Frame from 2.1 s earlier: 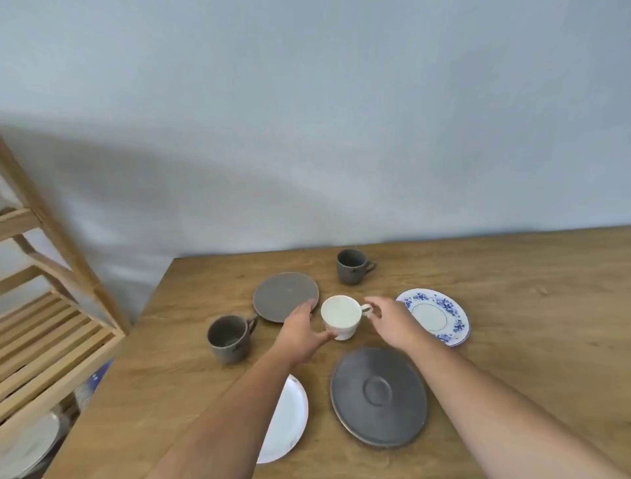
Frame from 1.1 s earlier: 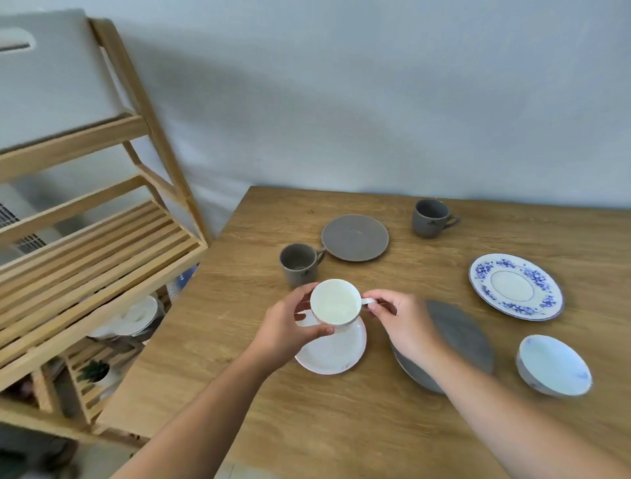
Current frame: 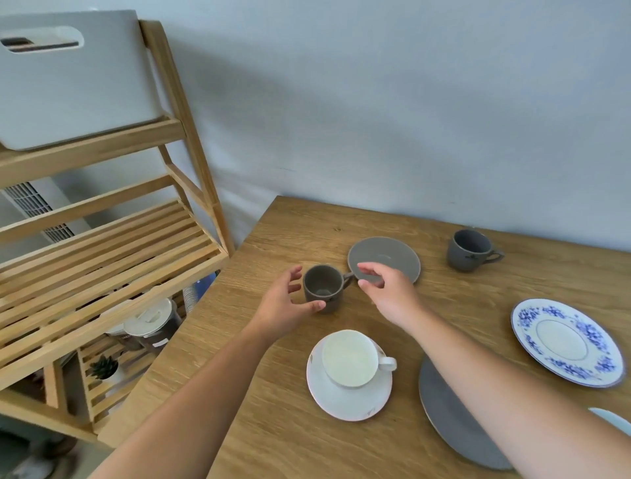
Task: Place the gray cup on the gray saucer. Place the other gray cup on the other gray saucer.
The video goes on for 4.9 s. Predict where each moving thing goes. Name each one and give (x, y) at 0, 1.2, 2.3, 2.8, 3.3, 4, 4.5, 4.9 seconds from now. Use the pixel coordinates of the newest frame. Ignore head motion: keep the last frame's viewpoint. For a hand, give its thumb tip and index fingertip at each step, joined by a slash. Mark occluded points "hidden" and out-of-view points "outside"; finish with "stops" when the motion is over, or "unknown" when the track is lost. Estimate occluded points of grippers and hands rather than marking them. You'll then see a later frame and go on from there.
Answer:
small gray cup: (323, 287) (387, 247) stops
larger gray cup: (469, 250) (469, 250) (474, 246) (484, 247) (493, 365) (503, 397) (513, 392) (521, 387)
small white bowl: (613, 421) (613, 421) (613, 421) (613, 421) (613, 421) (613, 421) (613, 421) (617, 446)
left hand: (326, 303)/(300, 263) (384, 261)/(383, 231) (479, 266)/(461, 222) (493, 269)/(476, 230) (491, 396)/(485, 333) (494, 431)/(491, 356) (597, 473)/(621, 383) (602, 473)/(617, 423)
right hand: (360, 277)/(357, 259) (414, 248)/(408, 241) (501, 262)/(499, 250) (517, 259)/(506, 254) (530, 388)/(519, 374) (540, 422)/(536, 400) outside outside

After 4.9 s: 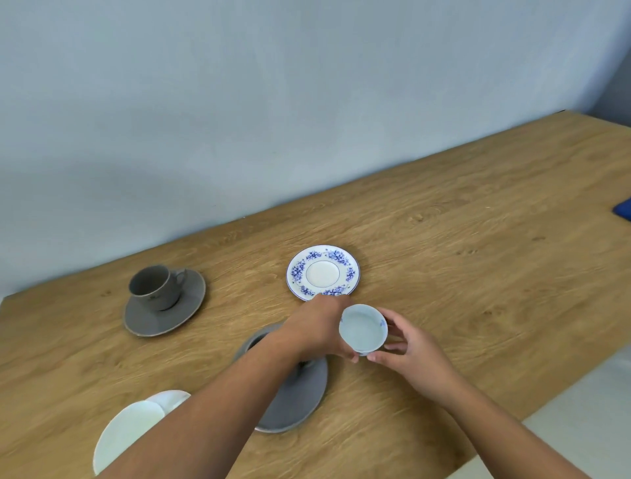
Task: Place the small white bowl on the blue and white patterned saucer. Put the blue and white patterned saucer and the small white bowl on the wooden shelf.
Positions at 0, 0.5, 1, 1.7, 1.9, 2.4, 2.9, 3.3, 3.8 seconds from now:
small white bowl: (363, 330) (325, 261) (321, 263) (320, 266) (319, 265) (231, 242) outside outside outside
blue and white patterned saucer: (322, 274) (322, 274) (322, 274) (323, 278) (322, 277) (236, 259) outside outside outside
left hand: (357, 359)/(357, 315) (327, 280)/(317, 247) (320, 282)/(311, 245) (298, 278)/(296, 273) (295, 278)/(295, 273) (196, 274)/(198, 270) outside outside outside
right hand: (366, 356)/(371, 308) (329, 281)/(328, 247) (329, 280)/(327, 246) (348, 270)/(347, 268) (348, 269)/(346, 265) (268, 243)/(267, 239) outside outside outside

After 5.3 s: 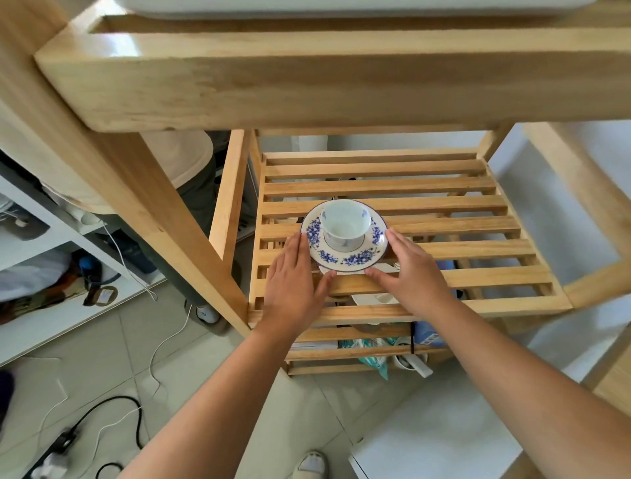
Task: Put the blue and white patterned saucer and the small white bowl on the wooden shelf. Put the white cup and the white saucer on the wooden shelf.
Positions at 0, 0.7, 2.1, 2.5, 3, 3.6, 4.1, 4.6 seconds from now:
white teacup: outside outside outside outside outside (506, 263) (462, 227) (469, 227)
white saucer: outside outside outside outside outside (494, 289) (455, 249) (463, 246)
small white bowl: (346, 224) (334, 177) hidden hidden (335, 178) stops
blue and white patterned saucer: (344, 237) (334, 190) hidden hidden (334, 190) stops
left hand: (335, 265)/(302, 225) (325, 213)/(298, 185) outside outside outside (443, 262)/(444, 258) (413, 234)/(417, 232) (444, 273)/(416, 231)
right hand: (364, 267)/(388, 223) (355, 212)/(368, 186) unknown

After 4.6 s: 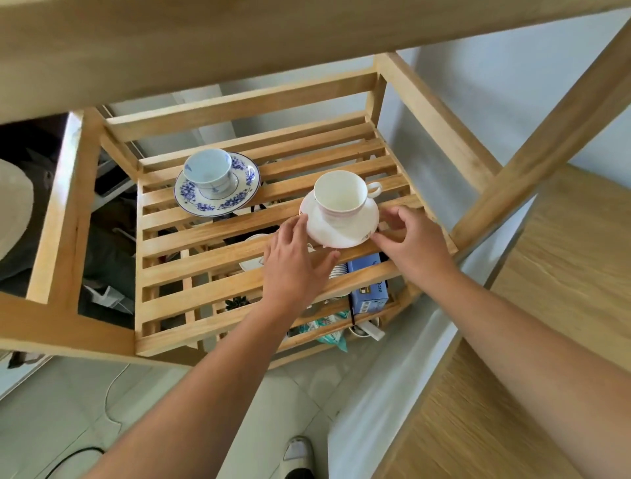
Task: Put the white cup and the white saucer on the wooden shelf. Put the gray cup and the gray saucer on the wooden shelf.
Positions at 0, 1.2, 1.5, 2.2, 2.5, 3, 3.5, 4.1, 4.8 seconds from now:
white teacup: (340, 198) (323, 139) stops
white saucer: (339, 218) (323, 160) stops
larger gray cup: outside outside outside outside outside outside outside outside (261, 275)
larger gray saucer: outside outside outside outside outside outside outside outside (257, 306)
left hand: (335, 248)/(303, 211) (317, 180)/(290, 151) (321, 183)/(294, 153) outside outside outside outside outside (209, 282)/(212, 270)
right hand: (370, 232)/(380, 212) (340, 174)/(354, 158) (347, 173)/(359, 156) outside unknown

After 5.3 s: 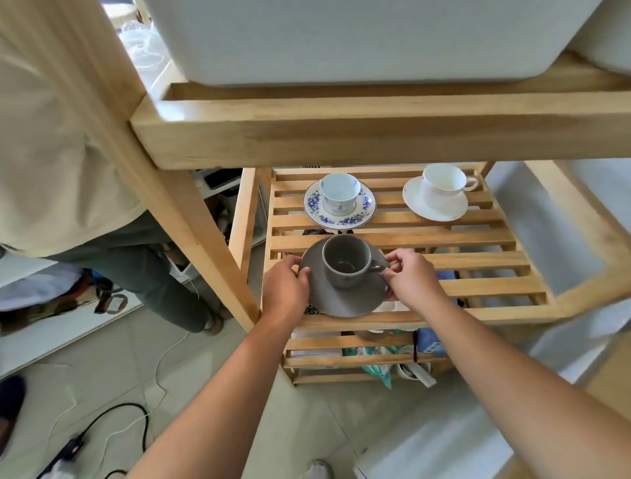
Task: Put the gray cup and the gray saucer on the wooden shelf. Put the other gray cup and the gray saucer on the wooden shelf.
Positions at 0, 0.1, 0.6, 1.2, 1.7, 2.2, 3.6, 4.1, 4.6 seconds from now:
small gray cup: outside outside outside outside outside outside (562, 327) (486, 255) (474, 250)
small gray saucer: outside outside outside outside outside outside (534, 349) (471, 275) (461, 270)
left hand: (303, 262)/(303, 256) (304, 262)/(303, 255) (307, 263)/(303, 257) (577, 330)/(555, 294) outside outside (490, 327)/(483, 312) (438, 267)/(431, 259) (431, 262)/(421, 256)
right hand: (383, 267)/(380, 264) (383, 267)/(380, 263) (383, 265)/(382, 261) outside outside outside (592, 356)/(589, 358) (516, 267)/(512, 268) (508, 261)/(502, 258)

